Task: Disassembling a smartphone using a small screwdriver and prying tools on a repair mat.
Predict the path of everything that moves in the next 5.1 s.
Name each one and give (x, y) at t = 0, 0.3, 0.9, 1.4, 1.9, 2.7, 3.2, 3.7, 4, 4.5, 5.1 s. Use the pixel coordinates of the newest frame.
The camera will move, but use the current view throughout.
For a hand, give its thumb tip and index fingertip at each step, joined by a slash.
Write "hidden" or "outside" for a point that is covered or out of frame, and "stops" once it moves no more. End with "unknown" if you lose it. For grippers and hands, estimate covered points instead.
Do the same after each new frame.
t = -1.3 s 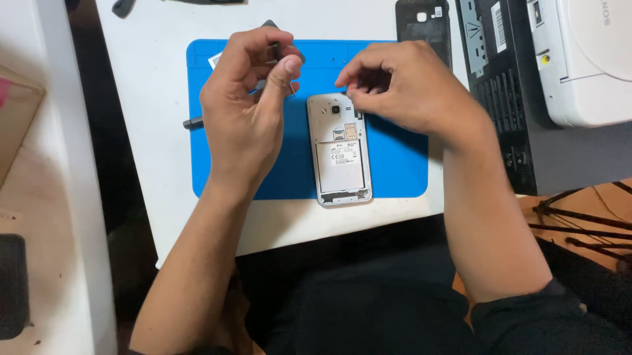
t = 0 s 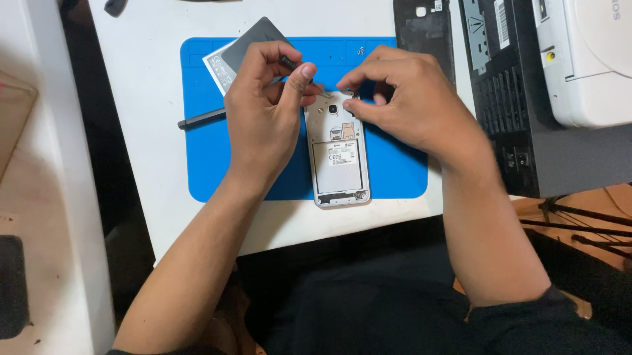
small black precision screwdriver: (294, 69) (296, 69) (295, 68) (294, 68) (308, 64) (313, 66) (310, 65) (306, 70) (305, 67) (287, 63) (284, 69)
left hand: (311, 66)/(301, 61) (309, 66)/(299, 61) (309, 65)/(298, 59) (307, 64)/(298, 59) (312, 69)/(295, 64) (317, 76)/(302, 74) (311, 71)/(296, 69) (311, 74)/(300, 75) (310, 72)/(297, 68) (288, 57)/(275, 38) (292, 61)/(291, 41)
right hand: (347, 103)/(339, 88) (337, 103)/(330, 89) (347, 96)/(339, 91) (334, 95)/(336, 98) (360, 49)/(356, 51) (360, 50)/(354, 47) (359, 47)/(355, 49) (354, 50)/(350, 55) (358, 51)/(343, 53) (381, 45)/(359, 41) (369, 54)/(363, 40)

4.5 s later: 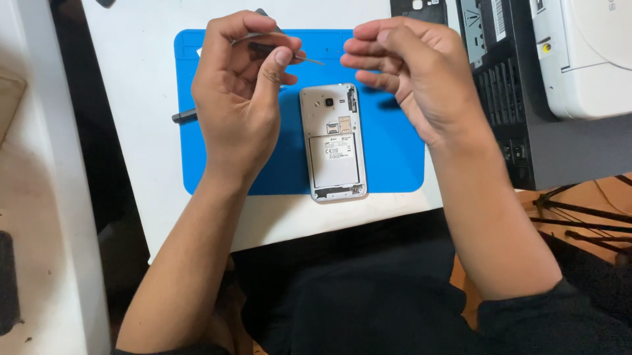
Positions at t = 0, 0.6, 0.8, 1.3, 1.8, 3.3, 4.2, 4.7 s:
small black precision screwdriver: (284, 53) (281, 59) (281, 57) (287, 56) (294, 60) (285, 61) (292, 62) (309, 64)
left hand: (285, 47)/(271, 27) (289, 50)/(288, 31) (293, 53)/(292, 26) (298, 55)/(293, 28) (308, 64)/(308, 44) (299, 61)/(295, 40) (305, 66)/(304, 47) (321, 70)/(316, 44)
right hand: (379, 36)/(356, 33) (366, 46)/(360, 32) (347, 54)/(342, 38) (346, 55)/(346, 58) (360, 87)/(358, 87) (363, 87)/(349, 85) (348, 83)/(352, 92) (353, 75)/(354, 91)

